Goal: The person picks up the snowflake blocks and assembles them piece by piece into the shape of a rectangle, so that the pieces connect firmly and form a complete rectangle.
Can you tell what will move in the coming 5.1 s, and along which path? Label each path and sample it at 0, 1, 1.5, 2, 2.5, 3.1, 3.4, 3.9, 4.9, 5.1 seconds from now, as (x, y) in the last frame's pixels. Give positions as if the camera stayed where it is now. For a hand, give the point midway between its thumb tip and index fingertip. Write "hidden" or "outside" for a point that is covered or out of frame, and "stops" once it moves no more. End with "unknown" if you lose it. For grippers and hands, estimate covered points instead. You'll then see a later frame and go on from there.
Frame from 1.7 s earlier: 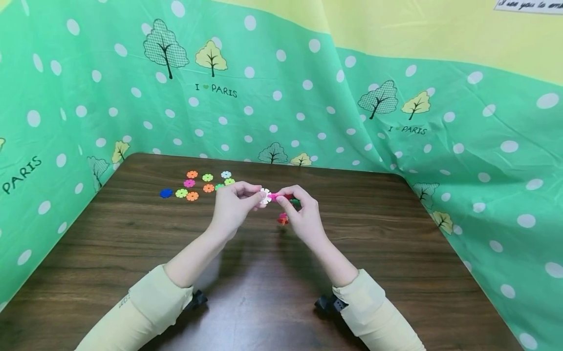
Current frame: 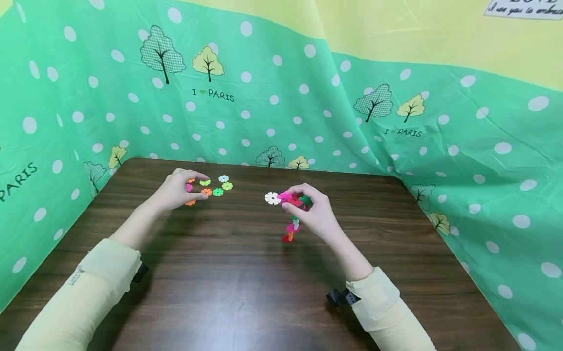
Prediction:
multicolored snowflake block chain: (294, 210) (294, 210) (295, 211) (295, 211) (295, 212) (294, 211) (292, 211) (289, 211) (287, 219) (287, 219)
orange snowflake block: (190, 202) (190, 201) (190, 204) (197, 198) (208, 188) (226, 186) (233, 189) (247, 193) (256, 197) (256, 197)
left hand: (215, 189) (199, 200) (198, 204) (203, 197) (217, 187) (235, 185) (241, 186) (254, 192) (265, 197) (264, 196)
right hand: (293, 201) (291, 205) (292, 207) (291, 207) (289, 206) (287, 204) (284, 203) (281, 203) stops

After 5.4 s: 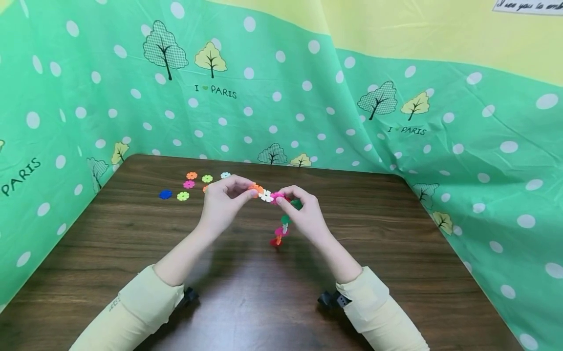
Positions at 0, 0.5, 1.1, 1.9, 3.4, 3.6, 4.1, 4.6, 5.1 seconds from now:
multicolored snowflake block chain: (285, 219) (286, 220) (289, 221) (284, 225) (279, 230) (280, 231) (280, 230) (278, 230) (275, 228)
orange snowflake block: (257, 190) (268, 185) (283, 190) (297, 198) (296, 202) stops
yellow-green snowflake block: (183, 196) (183, 196) (183, 196) (183, 196) (183, 202) (186, 201) (195, 192) (211, 185) (229, 185)
left hand: (264, 190) (255, 184) (218, 180) (194, 187) (192, 202) (195, 199) (202, 189) (217, 181) (234, 180)
right hand: (284, 198) (292, 196) (301, 202) (302, 209) (300, 205) stops

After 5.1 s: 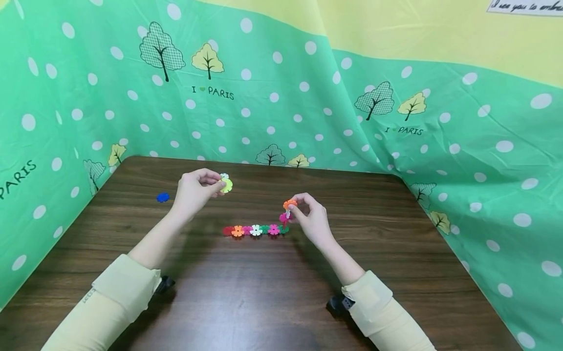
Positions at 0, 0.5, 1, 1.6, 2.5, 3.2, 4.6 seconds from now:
yellow-green snowflake block: (226, 185) (244, 192) (261, 201) (270, 207) (271, 211) (275, 208) (283, 209)
left hand: (231, 181) (251, 188) (267, 197) (277, 203) (280, 206) (273, 202) (200, 176)

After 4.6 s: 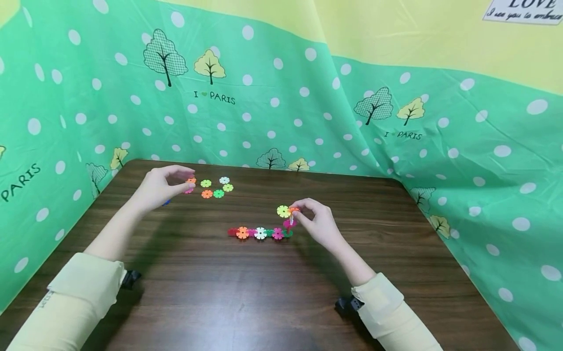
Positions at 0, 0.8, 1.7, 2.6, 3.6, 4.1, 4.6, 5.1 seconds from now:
blue snowflake block: (166, 202) (166, 202) (166, 202) (167, 202) (190, 188) (211, 189) (232, 190) (249, 199)
left hand: (201, 179) (175, 185) (171, 200) (172, 201) (197, 187) (219, 188) (240, 189) (257, 199)

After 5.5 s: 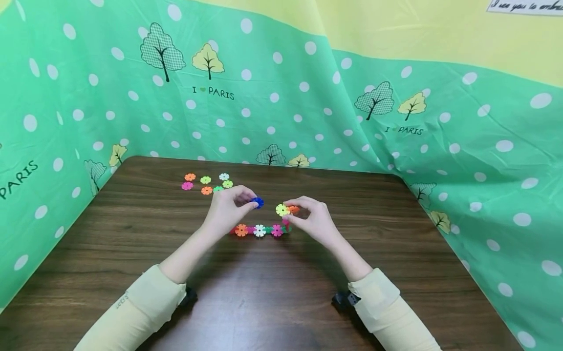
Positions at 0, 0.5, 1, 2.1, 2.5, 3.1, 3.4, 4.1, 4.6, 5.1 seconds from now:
blue snowflake block: (257, 203) (267, 208) stops
left hand: (265, 203) (273, 208) (278, 209) (272, 208) (255, 196) (229, 189) (222, 190) (214, 193) (213, 197) (212, 200)

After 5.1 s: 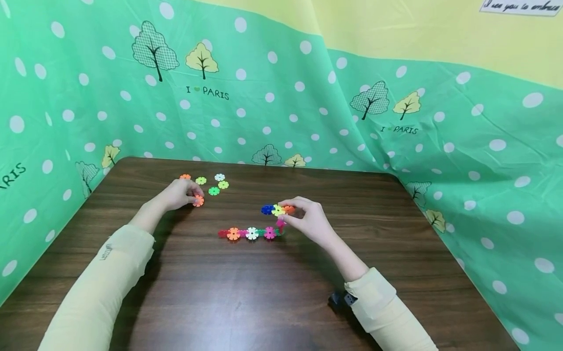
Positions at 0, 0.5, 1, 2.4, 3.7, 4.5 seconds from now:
orange snowflake block: (198, 201) (199, 196) (208, 192) (243, 207) (256, 215) (259, 215)
left hand: (208, 201) (208, 196) (218, 191) (251, 203) (266, 210) (268, 212)
right hand: (287, 212) (286, 212) (285, 211) (285, 212) (274, 215) (276, 216)

